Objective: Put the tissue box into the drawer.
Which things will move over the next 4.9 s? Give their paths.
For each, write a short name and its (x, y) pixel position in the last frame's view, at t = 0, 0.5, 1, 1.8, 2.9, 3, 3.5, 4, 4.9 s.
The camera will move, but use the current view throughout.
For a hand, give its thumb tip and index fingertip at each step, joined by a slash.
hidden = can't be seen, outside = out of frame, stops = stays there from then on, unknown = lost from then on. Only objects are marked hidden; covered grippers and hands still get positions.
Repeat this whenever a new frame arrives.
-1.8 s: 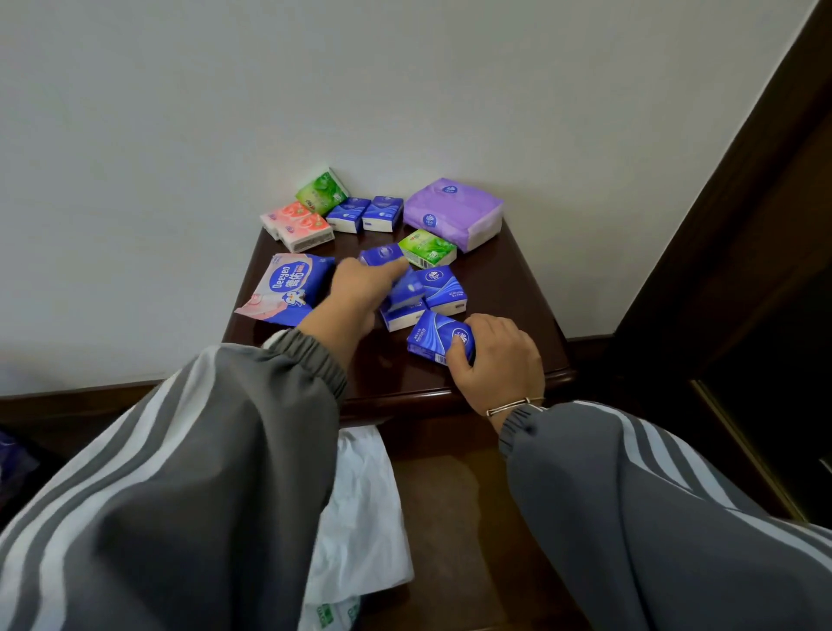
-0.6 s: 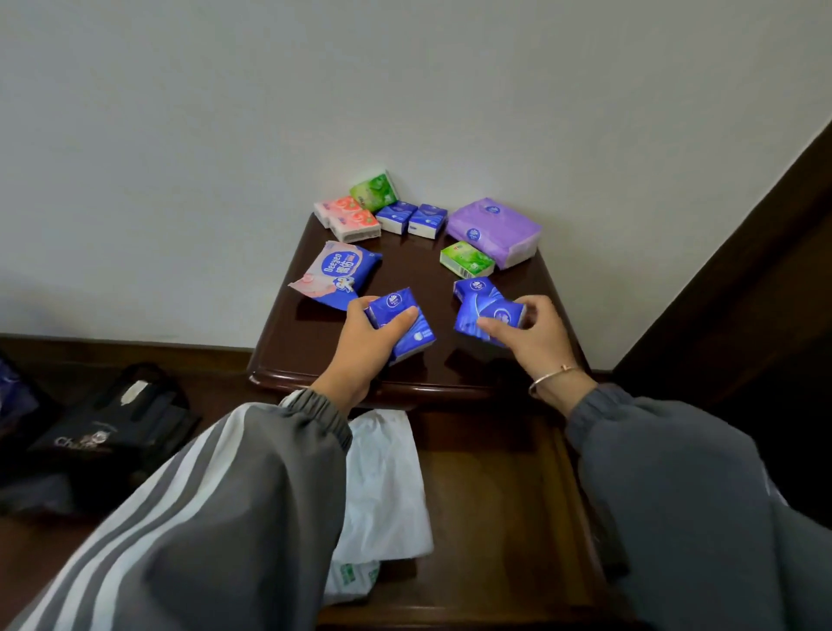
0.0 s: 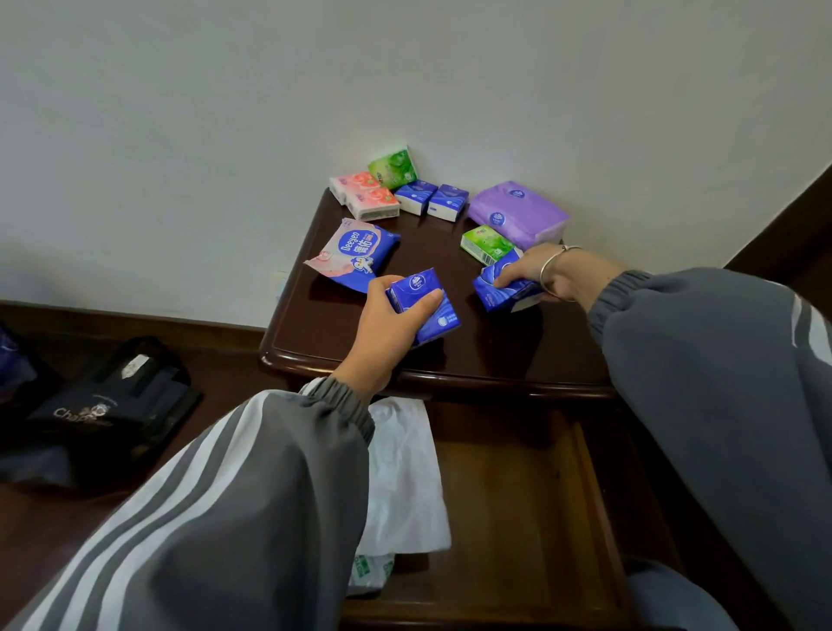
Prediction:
stack of blue pocket tissue packs: (424, 306) (425, 325) (553, 550) (606, 581) (602, 585) (602, 585) (602, 585) (602, 585) hidden
stack of blue pocket tissue packs: (504, 284) (572, 334) (630, 452) (626, 458) (544, 508) (530, 501) (495, 537) (516, 553) hidden
left hand: (439, 291)/(409, 280) (433, 301)/(404, 291) (550, 517)/(523, 489) (572, 525)/(565, 537) (550, 486)/(521, 461) (543, 490)/(513, 463) (496, 519)/(472, 486) (513, 533)/(492, 543) (384, 226)/(364, 188)
right hand: (489, 284)/(507, 273) (564, 335)/(574, 317) (625, 449)/(629, 434) (635, 453)/(632, 438) (553, 491)/(565, 484) (566, 478)/(558, 473) (592, 463)/(569, 478) (595, 460)/(571, 466) (474, 276)/(497, 239)

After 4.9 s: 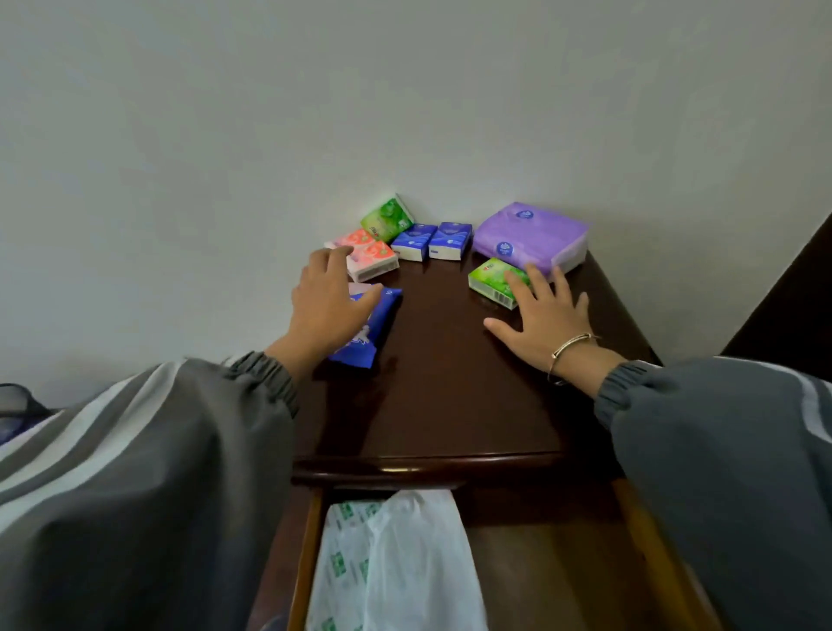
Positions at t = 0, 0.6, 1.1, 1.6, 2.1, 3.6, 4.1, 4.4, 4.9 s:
pair of pink pocket tissue packs: (365, 254) (372, 250) (372, 250) (285, 308) (299, 328) (283, 327) (262, 331) (360, 463) (605, 584)
green pocket tissue pack: (497, 281) (497, 281) (497, 281) (503, 299) (392, 230) (388, 245) (453, 207) (676, 414) (797, 516)
green pocket tissue pack: (386, 217) (386, 217) (386, 217) (386, 217) (386, 217) (406, 273) (429, 248) (605, 440) (704, 514)
left hand: (375, 287)/(349, 251) (400, 269)/(342, 242) (396, 267)/(341, 242) (328, 320)/(251, 307) (351, 338)/(279, 323) (343, 334)/(276, 322) (331, 332)/(250, 316) (435, 428)/(369, 386) (625, 574)/(510, 512)
right hand: (486, 319)/(508, 272) (490, 315)/(506, 277) (493, 314)/(507, 277) (504, 324)/(518, 284) (387, 250)/(404, 219) (391, 270)/(405, 234) (429, 244)/(471, 203) (621, 453)/(689, 409) (725, 532)/(813, 513)

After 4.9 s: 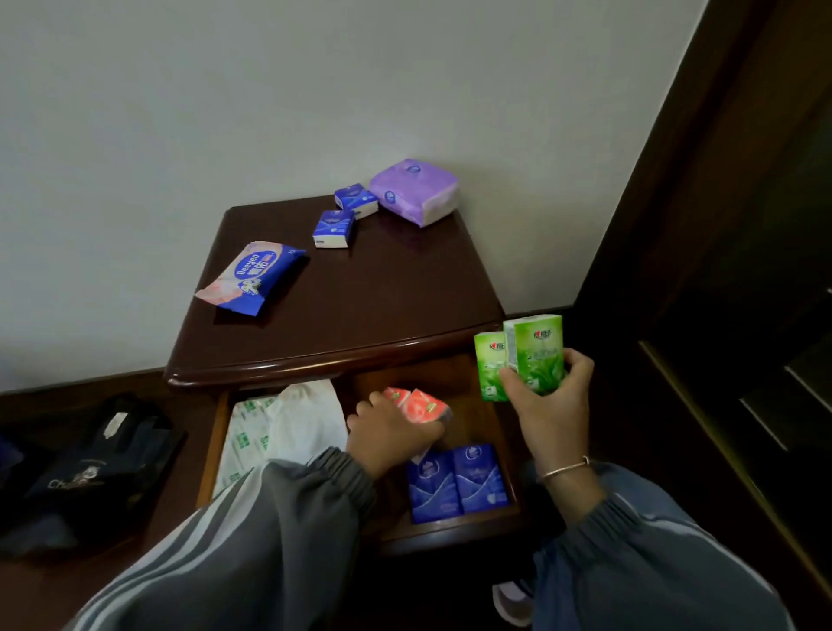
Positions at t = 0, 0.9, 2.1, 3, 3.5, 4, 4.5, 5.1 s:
pair of pink pocket tissue packs: (416, 407) (418, 412) (462, 415) stops
green pocket tissue pack: (536, 353) (537, 359) (533, 361) (428, 396) (411, 416) (422, 423) stops
green pocket tissue pack: (493, 366) (495, 372) (492, 377) (401, 389) (387, 406) hidden hidden hidden
left hand: (450, 416)/(382, 397) (404, 411)/(393, 412) (446, 394)/(442, 408) (425, 387)/(416, 387) (412, 404)/(412, 411) (421, 410)/(404, 422) (339, 276)/(333, 264) (346, 227)/(308, 212)
right hand: (499, 371)/(547, 351) (504, 373)/(548, 356) (502, 370)/(541, 359) (466, 389)/(447, 398) (482, 403)/(473, 420) (481, 397)/(474, 422) (434, 287)/(448, 259) (389, 281)/(406, 250)

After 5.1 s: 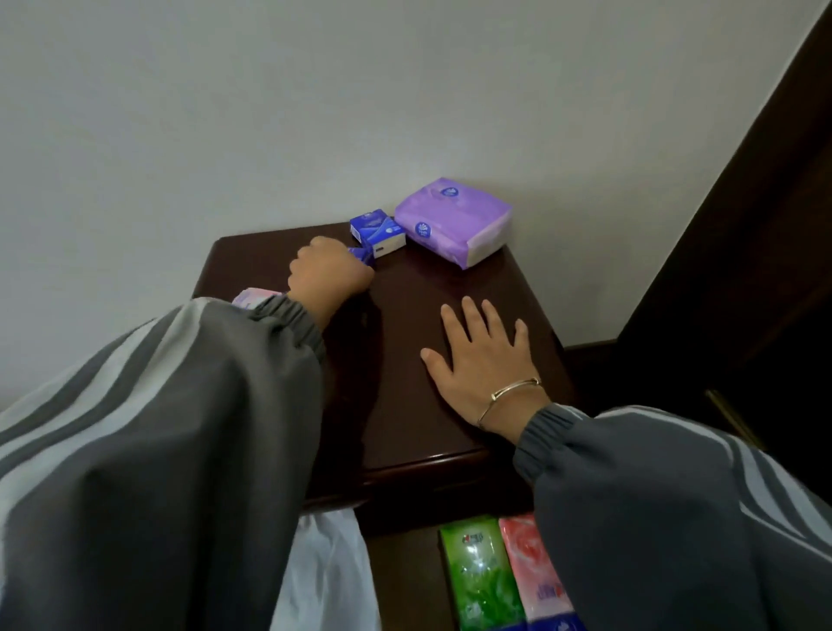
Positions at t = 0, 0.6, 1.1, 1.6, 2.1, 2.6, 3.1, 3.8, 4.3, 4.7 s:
pair of blue pocket tissue packs: (369, 242) (382, 251) (363, 289) (392, 427) (390, 621) outside outside outside stops
large purple tissue pack: (452, 222) (452, 222) (452, 222) (452, 222) (452, 222) (452, 222) (452, 222) (452, 222) (448, 225) (463, 249)
blue and pink wet wipes pack: (255, 298) (255, 298) (255, 298) (255, 298) (255, 298) (255, 298) (255, 298) (255, 298) (265, 327) (215, 356)
left hand: (365, 268)/(316, 248) (387, 263)/(377, 244) (385, 293)/(328, 271) (427, 452)/(381, 406) outside/(364, 606) (439, 628)/(408, 597) outside/(437, 605) (309, 453)/(295, 381) (241, 334)/(209, 325) (198, 347)/(173, 356)
right hand: (426, 348)/(446, 301) (428, 346)/(447, 298) (426, 347)/(446, 302) (466, 364)/(479, 324) (478, 378)/(492, 336) (480, 378)/(494, 335) (479, 379)/(494, 338) (498, 321)/(503, 305) (464, 237)/(504, 210) (477, 247)/(498, 252)

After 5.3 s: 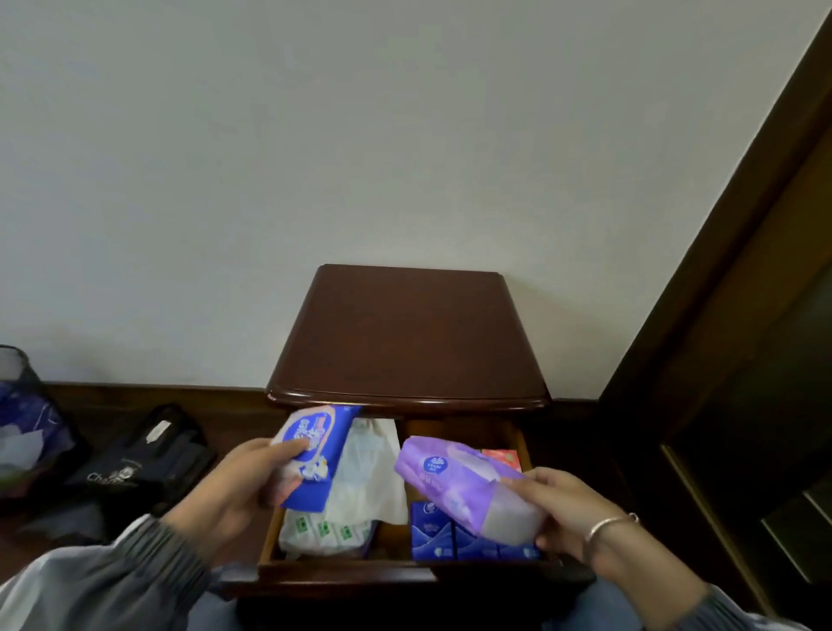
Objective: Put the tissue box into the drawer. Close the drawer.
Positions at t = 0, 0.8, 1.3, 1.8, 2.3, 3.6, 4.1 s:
large purple tissue pack: (468, 489) (412, 456) (412, 453) (412, 453) (412, 453) hidden hidden
blue and pink wet wipes pack: (312, 454) (324, 516) (322, 493) (333, 490) (331, 466) hidden hidden
wooden drawer with white tissue pack: (410, 501) (410, 501) (410, 501) (410, 501) (413, 478) hidden hidden
wooden drawer with rows of tissue packs: hidden hidden hidden hidden (401, 603) (409, 541) (404, 474)
left hand: (310, 450)/(305, 466) (321, 499)/(311, 503) (314, 479)/(305, 480) (346, 502)/(330, 466) (307, 576)/(322, 450) (320, 585)/(341, 624) (307, 485)/(339, 495)
right hand: (498, 486)/(509, 495) (438, 470)/(453, 430) (430, 482)/(432, 458) outside/(455, 540) (489, 577)/(494, 445) (513, 591)/(480, 628) (517, 482)/(478, 500)

